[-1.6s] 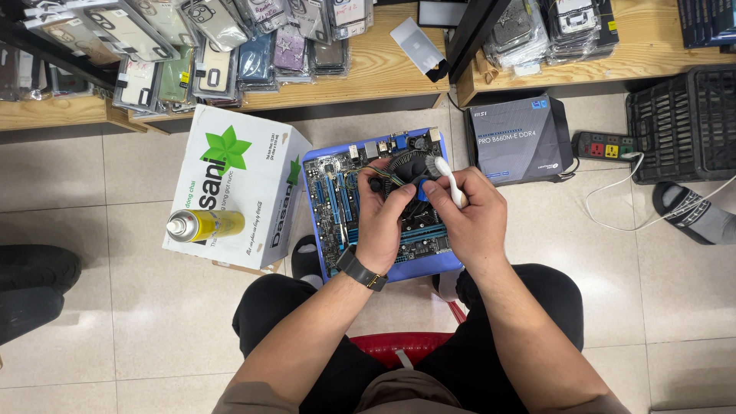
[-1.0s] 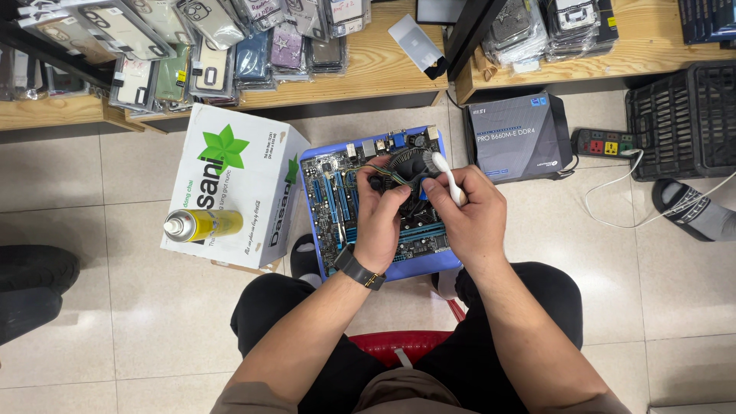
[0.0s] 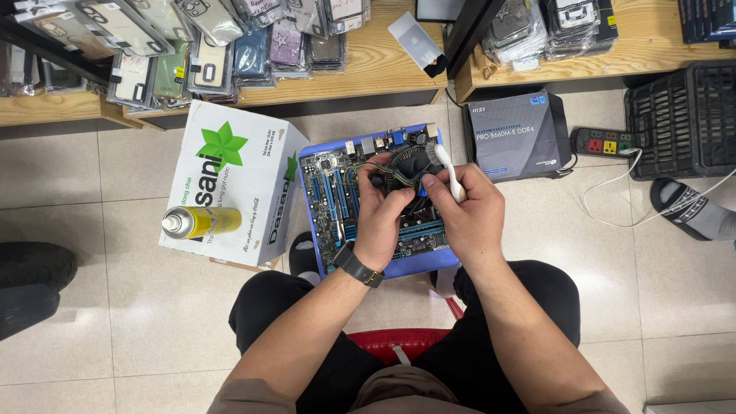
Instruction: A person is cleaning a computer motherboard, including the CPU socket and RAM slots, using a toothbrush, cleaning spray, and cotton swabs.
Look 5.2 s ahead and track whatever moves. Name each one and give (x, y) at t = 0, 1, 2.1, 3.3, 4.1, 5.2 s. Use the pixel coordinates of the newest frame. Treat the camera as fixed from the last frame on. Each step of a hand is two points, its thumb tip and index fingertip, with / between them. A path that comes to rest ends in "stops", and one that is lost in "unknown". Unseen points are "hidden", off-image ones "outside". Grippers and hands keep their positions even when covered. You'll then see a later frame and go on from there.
black CPU cooler fan with blue hub: (409, 175) (409, 174) (405, 175) (410, 176) (413, 174) (459, 186)
pink and white toothbrush: (455, 186) (455, 188) (445, 191) (460, 180) (460, 174) (515, 160)
gold wristwatch with black strap: (357, 267) (357, 268) (354, 268) (351, 268) (352, 267) (305, 254)
left hand: (410, 191)/(391, 163) (412, 191)/(386, 163) (399, 190)/(380, 161) (404, 193)/(379, 154) (428, 196)/(389, 154) (297, 145)/(336, 181)
right hand: (430, 183)/(438, 191) (424, 185)/(435, 190) (429, 185)/(426, 178) (419, 192)/(439, 157) (439, 175)/(438, 153) (480, 196)/(485, 128)

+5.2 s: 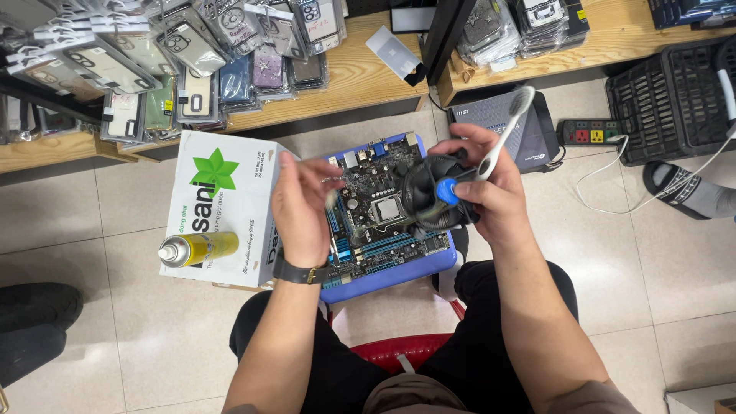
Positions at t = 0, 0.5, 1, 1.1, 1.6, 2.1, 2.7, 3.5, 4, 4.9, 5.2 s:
black CPU cooler fan with blue hub: (439, 191) (401, 184) (397, 185) (395, 183) (393, 185) (389, 187) (394, 186) (390, 186) (396, 179) (395, 192) (393, 196)
pink and white toothbrush: (490, 161) (468, 165) (437, 183) (434, 184) (428, 188) (423, 194) (431, 186) (425, 192) (441, 178) (436, 190) (432, 193)
gold wristwatch with black strap: (296, 271) (326, 282) (325, 281) (329, 282) (338, 283) (340, 285) (333, 281) (336, 282) (318, 273) (335, 281) (346, 285)
left hand: (278, 167)/(319, 197) (402, 202)/(382, 182) (402, 201)/(376, 167) (391, 195)/(372, 168) (383, 197)/(359, 150) (382, 201)/(358, 152) (386, 204)/(363, 149) (390, 203)/(364, 153) (397, 201)/(366, 158) (387, 210)/(372, 167) (391, 212)/(373, 176)
right hand: (460, 199)/(459, 133) (441, 174)/(438, 142) (407, 208)/(421, 144) (407, 208)/(421, 145) (408, 207)/(420, 146) (401, 209)/(415, 146) (410, 204)/(424, 142) (402, 206)/(419, 145) (400, 207)/(415, 158) (413, 209)/(420, 163) (411, 212)/(415, 177)

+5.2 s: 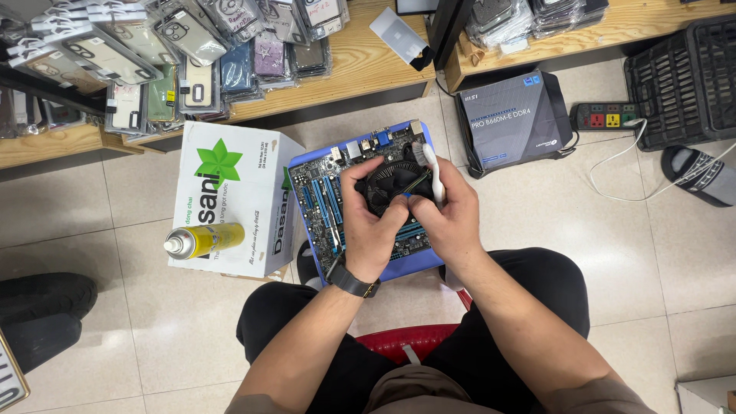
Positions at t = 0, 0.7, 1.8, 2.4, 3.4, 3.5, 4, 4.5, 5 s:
black CPU cooler fan with blue hub: (398, 187) (380, 185) (331, 153) (373, 184) (357, 206) stops
pink and white toothbrush: (438, 185) (461, 178) (493, 141) (473, 151) outside outside outside outside (412, 234)
gold wristwatch with black strap: (351, 279) (331, 272) (290, 251) (301, 249) outside outside outside outside (320, 391)
left hand: (396, 204)/(377, 168) (372, 190)/(352, 158) (330, 152)/(304, 139) (379, 179)/(352, 151) (218, 387)/(251, 381) outside outside (315, 397)/(320, 376) (361, 286)/(360, 284)
right hand: (417, 204)/(421, 168) (424, 186)/(426, 172) (465, 148)/(468, 144) (456, 159)/(456, 154) (335, 386)/(328, 351) outside/(318, 383) outside/(349, 394) (397, 332)/(371, 300) (405, 211)/(421, 186)

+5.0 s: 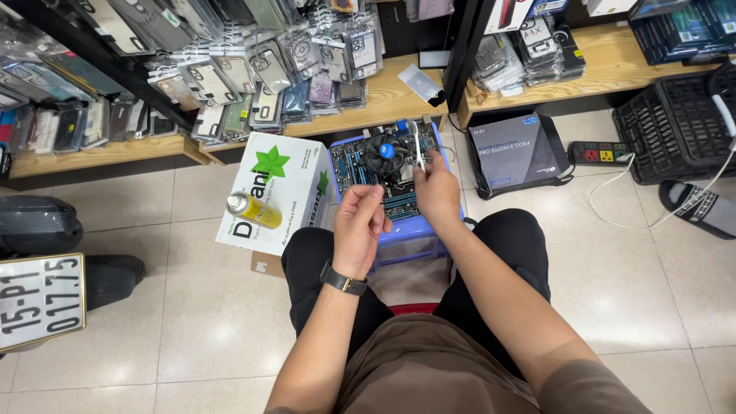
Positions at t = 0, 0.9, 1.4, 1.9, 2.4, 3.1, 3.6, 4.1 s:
gold wristwatch with black strap: (342, 281) (359, 251) (362, 255) (374, 248) (371, 248) (368, 254) (377, 261) (412, 289)
left hand: (381, 196)/(380, 198) (358, 165)/(368, 169) (434, 190)/(432, 189) (472, 188)/(469, 191) (461, 178)/(460, 183) (439, 175)/(443, 179) (436, 184)/(442, 185) (476, 242)/(472, 240)
right hand: (418, 175)/(432, 161) (378, 263)/(380, 240) (395, 288)/(408, 286) (415, 282)/(418, 293) (412, 283)/(399, 282) (405, 287)/(411, 258) (392, 281)/(404, 267) (408, 321)/(397, 273)

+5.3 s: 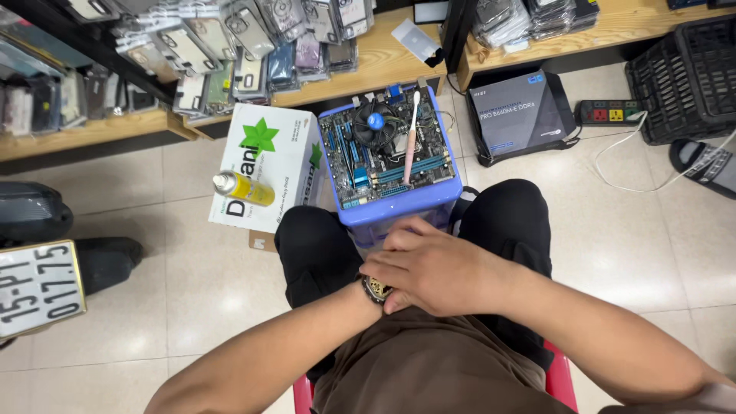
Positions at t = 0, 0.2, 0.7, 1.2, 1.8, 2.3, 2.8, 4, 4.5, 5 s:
gold wristwatch with black strap: (377, 286) (366, 278) (297, 319) (341, 254) (348, 254) (347, 258) (397, 308) (405, 251) (334, 166) (320, 152)
left hand: (434, 234)/(429, 236) (430, 239)/(423, 241) (330, 225)/(344, 236) (376, 170)/(383, 172) (403, 171)/(410, 175) (378, 164)/(389, 170) (361, 214)/(374, 230) (360, 230)/(437, 225) (358, 144)/(331, 132) (346, 131)/(332, 114)
right hand: (385, 319)/(364, 273) (371, 305)/(354, 264) (412, 292)/(411, 268) (392, 276)/(393, 270) (373, 273)/(375, 244) (384, 272)/(379, 265) (411, 313)/(411, 310) (372, 268)/(336, 298) (340, 298)/(343, 252) (346, 242)/(343, 228)

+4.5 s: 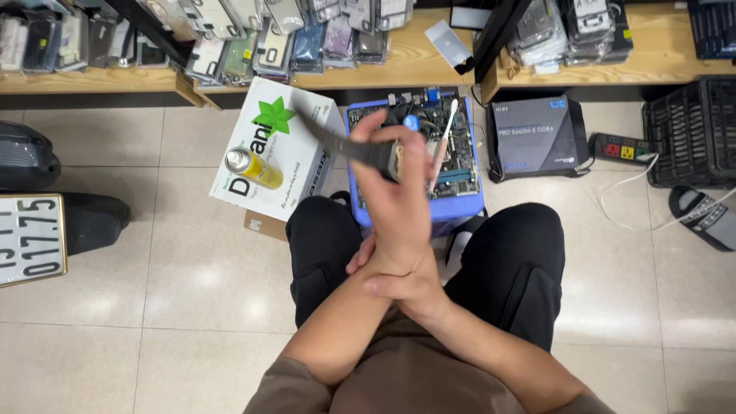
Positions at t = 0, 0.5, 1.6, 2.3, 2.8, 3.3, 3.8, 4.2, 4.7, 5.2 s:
gold wristwatch with black strap: (389, 160) (379, 142) (400, 232) (381, 219) (388, 221) (295, 104) (293, 138) (299, 133) (301, 136) (290, 153)
left hand: (422, 141)/(391, 123) (414, 125)/(399, 104) (376, 212)/(386, 189) (396, 239)/(393, 210) (405, 242)/(398, 233) (306, 116)/(305, 116) (302, 146)/(302, 151) (307, 152)/(293, 165) (315, 187)/(311, 186) (312, 181)/(319, 194)
right hand: (365, 296)/(372, 249) (379, 239)/(374, 224) (439, 178)/(430, 170) (433, 197)/(441, 158) (403, 304)/(400, 293) (396, 307)/(396, 292) (399, 312)/(401, 300) stops

